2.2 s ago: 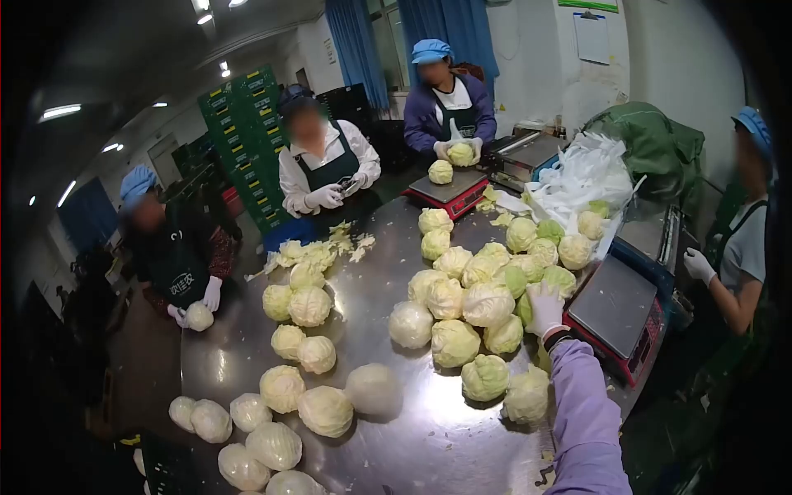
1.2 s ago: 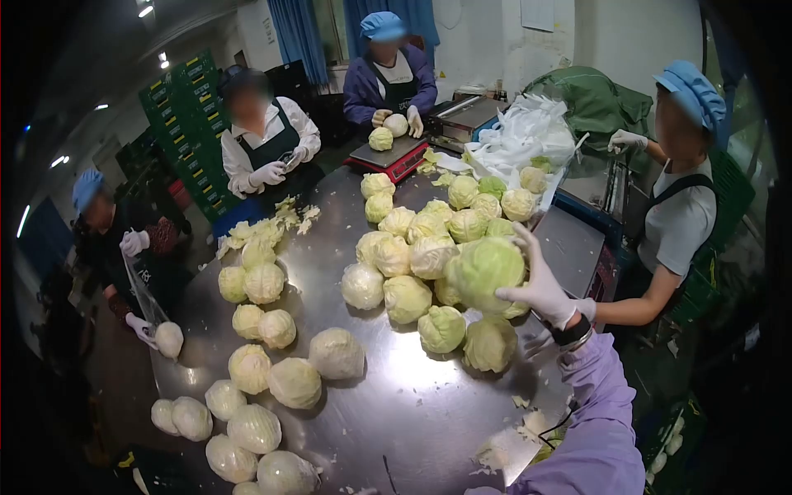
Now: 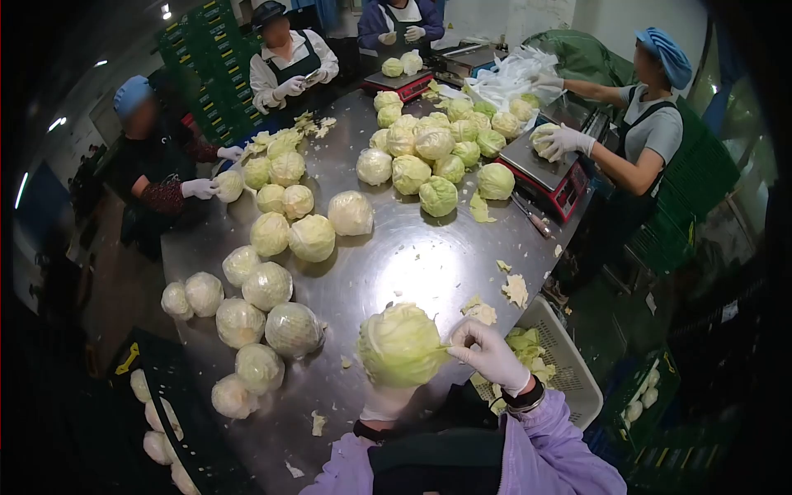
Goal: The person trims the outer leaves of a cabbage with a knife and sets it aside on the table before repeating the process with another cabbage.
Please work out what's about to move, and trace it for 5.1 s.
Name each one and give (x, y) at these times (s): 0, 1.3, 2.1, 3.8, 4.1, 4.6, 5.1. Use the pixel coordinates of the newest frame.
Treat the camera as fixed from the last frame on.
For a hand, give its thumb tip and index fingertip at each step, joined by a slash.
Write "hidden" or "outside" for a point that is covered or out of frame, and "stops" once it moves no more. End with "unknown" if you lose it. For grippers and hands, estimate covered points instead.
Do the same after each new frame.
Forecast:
green cabbage: (401, 345) (381, 365) (373, 371) (369, 368) (376, 372) (382, 388) (366, 362)
torn cabbage leaf: hidden hidden hidden hidden hidden (504, 268) (516, 248)
left hand: (384, 359)/(401, 325) (330, 371)/(373, 345) (388, 388)/(387, 349) (338, 392)/(350, 347) (332, 392)/(353, 351) (349, 387)/(376, 359) (401, 387)/(388, 353)
right hand: (447, 354)/(452, 344) (434, 357)/(436, 349) (425, 364)/(428, 356) (416, 363)/(412, 352) (415, 363)/(402, 354) (517, 280)/(502, 270) (409, 384)/(410, 364)

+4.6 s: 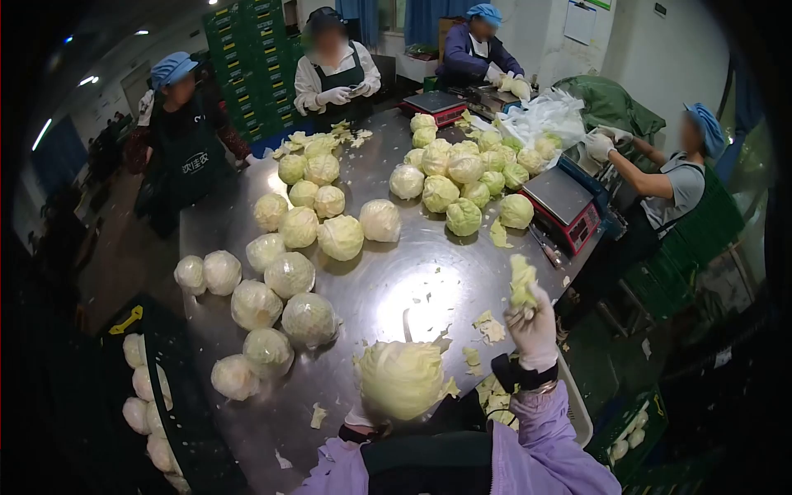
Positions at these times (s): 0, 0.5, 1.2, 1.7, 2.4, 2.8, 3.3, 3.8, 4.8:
green cabbage: (400, 379) (391, 351) (374, 345) (378, 347) (386, 348) (379, 347) (391, 351) (390, 352) (396, 349)
torn cabbage leaf: (522, 282) (538, 264) stops
left hand: (370, 372)/(396, 352) (420, 378)/(409, 347) (409, 369)/(402, 340) (356, 348)/(385, 327) (355, 361)/(361, 342) (380, 369)/(338, 343) (362, 362)/(362, 343) (349, 353)/(384, 341) (374, 358)/(399, 337)
right hand: (536, 288)/(523, 279) (430, 374)/(433, 355) (440, 368)/(443, 342) (464, 348)/(467, 341) (417, 367)/(419, 349) (414, 373)/(422, 365) (425, 371)/(428, 363) (414, 369)/(412, 359) (434, 363)/(442, 321)

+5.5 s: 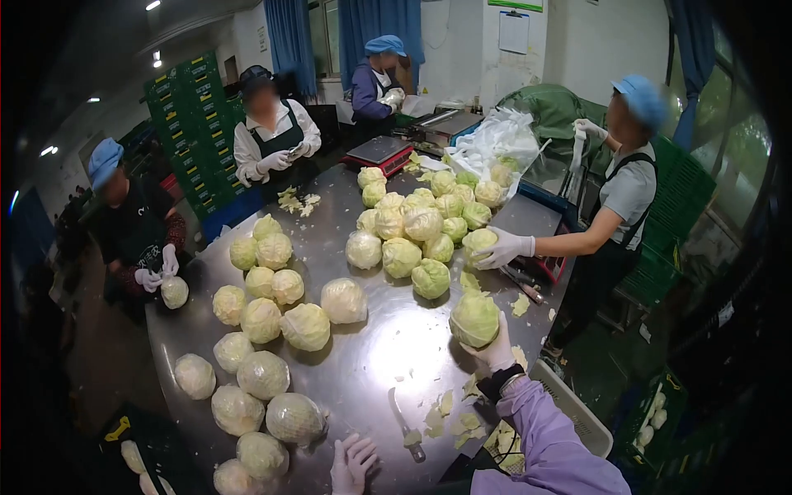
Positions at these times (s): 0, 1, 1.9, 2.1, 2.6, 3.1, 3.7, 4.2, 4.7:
green cabbage: (475, 319) (491, 271) stops
pale yellow cabbage: (306, 327) (306, 327) (308, 331) (331, 353) (370, 450) (394, 477) (402, 478) (391, 461) (374, 473)
curved knife: (406, 427) (406, 427) (452, 367) (403, 385) (467, 412) (424, 466) (415, 461) (422, 430) (386, 456)
left hand: (339, 444)/(357, 436) (303, 451)/(293, 443) (304, 331)/(298, 331) (314, 357)/(329, 352) (374, 464)/(351, 438) (408, 494)/(361, 468) outside/(373, 467) (396, 475)/(360, 448) (376, 483)/(346, 459)
right hand: (503, 314)/(478, 311) (475, 414)/(478, 396) (435, 373)/(435, 369) (393, 389)/(389, 390) (456, 425)/(452, 417) (435, 472)/(429, 460) (431, 474)/(431, 468) (423, 446)/(416, 430) (406, 465)/(390, 451)

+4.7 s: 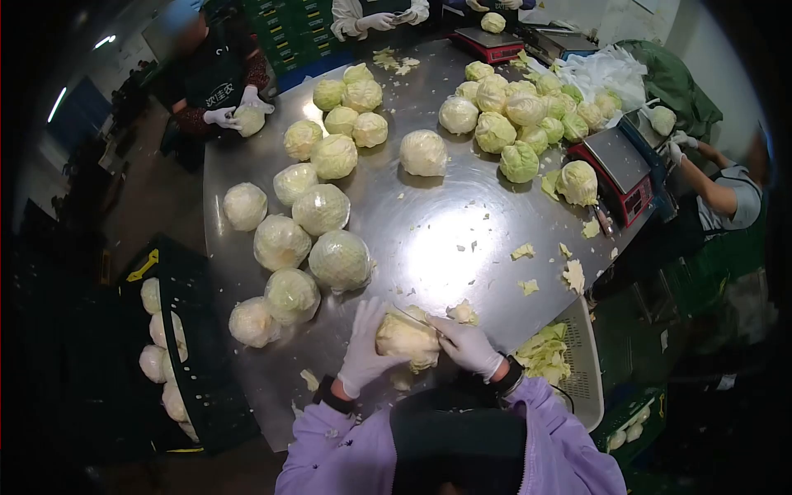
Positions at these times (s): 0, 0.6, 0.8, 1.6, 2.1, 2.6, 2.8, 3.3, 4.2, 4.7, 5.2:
pale yellow cabbage: (406, 339) (412, 349) (414, 345) (403, 355) (407, 358) (410, 353) (406, 353) (391, 360) (372, 363) (363, 357) (405, 332)
curved knife: (424, 324) (427, 347) (424, 335) (451, 306) (412, 324) (419, 320) (434, 308) (410, 349) (453, 311) (436, 329) (434, 315)
cut cabbage end: hidden (425, 329) (425, 329) (442, 327) hidden hidden hidden hidden hidden hidden (534, 298)
bunch of loose cabbage leaves: hidden hidden hidden hidden hidden hidden hidden hidden (423, 329) (405, 317) (391, 270)
left hand: (404, 351)/(384, 314) (415, 351)/(386, 327) (419, 349)/(389, 323) (387, 365)/(367, 341) (403, 369)/(384, 341) (401, 363)/(384, 334) (386, 367)/(379, 337) (405, 385)/(367, 340) (372, 391)/(355, 338) (361, 373)/(335, 345) (395, 351)/(374, 332)
right hand: (442, 340)/(433, 318) (436, 357)/(443, 329) (433, 347)/(439, 320) (448, 320)/(454, 299) (416, 336)/(420, 320) (424, 335)/(427, 319) (431, 318)/(431, 322) (397, 361)/(406, 335) (441, 329)/(449, 327) (442, 341)/(447, 337) (433, 334)/(430, 317)

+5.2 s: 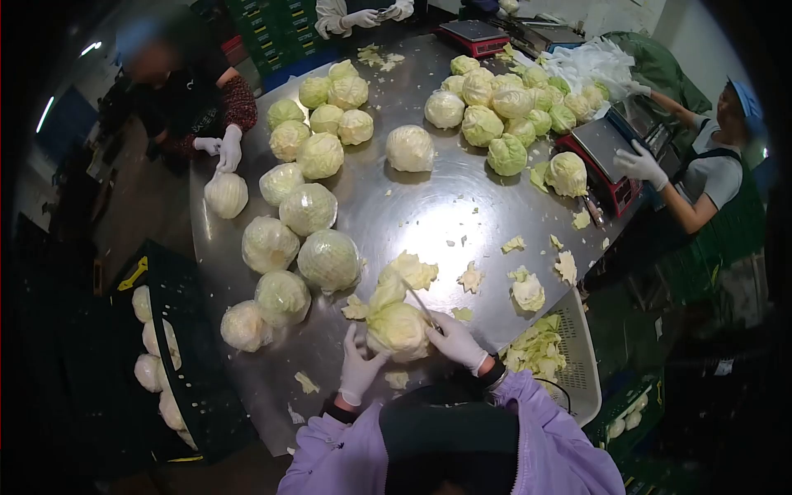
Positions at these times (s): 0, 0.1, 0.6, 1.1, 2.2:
pale yellow cabbage: (397, 330) (405, 331) (406, 305) stops
curved knife: (426, 312) (437, 299) (421, 302) (453, 269) hidden
left hand: (389, 350)/(366, 331) (402, 352)/(370, 314) (403, 309)/(385, 284) (400, 310)/(385, 282) (423, 331)/(390, 289)
right hand: (426, 331)/(422, 315) (432, 317)/(427, 303) (427, 309)/(433, 281) (453, 277)/(449, 271) (426, 311)/(425, 286)

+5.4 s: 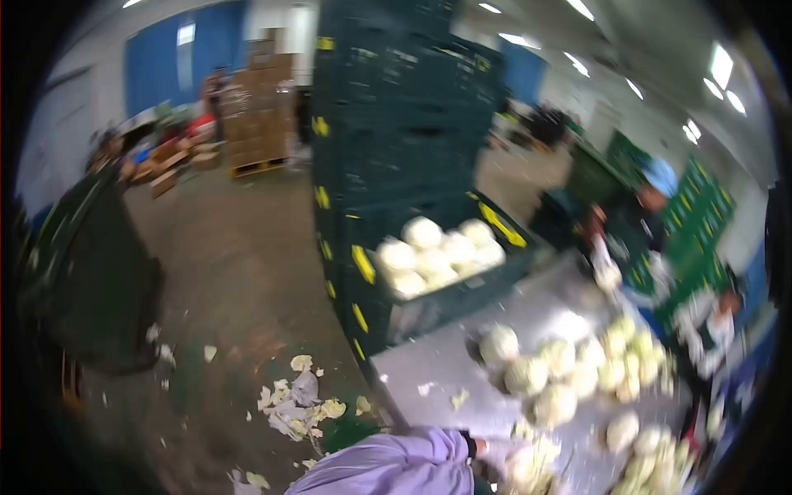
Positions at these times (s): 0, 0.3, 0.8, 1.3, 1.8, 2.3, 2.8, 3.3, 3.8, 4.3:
pale yellow cabbage: (522, 465) (523, 459) (530, 457) (536, 455) (537, 456) (552, 459) (525, 444) (520, 465) (521, 464) (533, 438)
curved knife: hidden outside (542, 465) (543, 464) (544, 462) (545, 456) (538, 459) (531, 463) (536, 460) outside
bunch of loose cabbage leaves: (533, 476) (533, 476) (533, 476) (533, 476) (533, 476) (533, 476) outside outside outside outside
left hand: (505, 480)/(532, 444) (505, 473)/(534, 443) (513, 472)/(541, 442) (531, 465)/(548, 438) (528, 475)/(547, 446) (551, 472)/(561, 464) (517, 454)/(533, 430) (494, 475)/(540, 455) (495, 472)/(540, 451) (538, 419)/(538, 433)
right hand: (553, 465)/(549, 463) outside (528, 466)/(540, 464) (539, 455)/(536, 460) (532, 462)/(533, 463) (537, 459)/(534, 462) outside (525, 473)/(536, 470) (535, 461)/(534, 463) outside

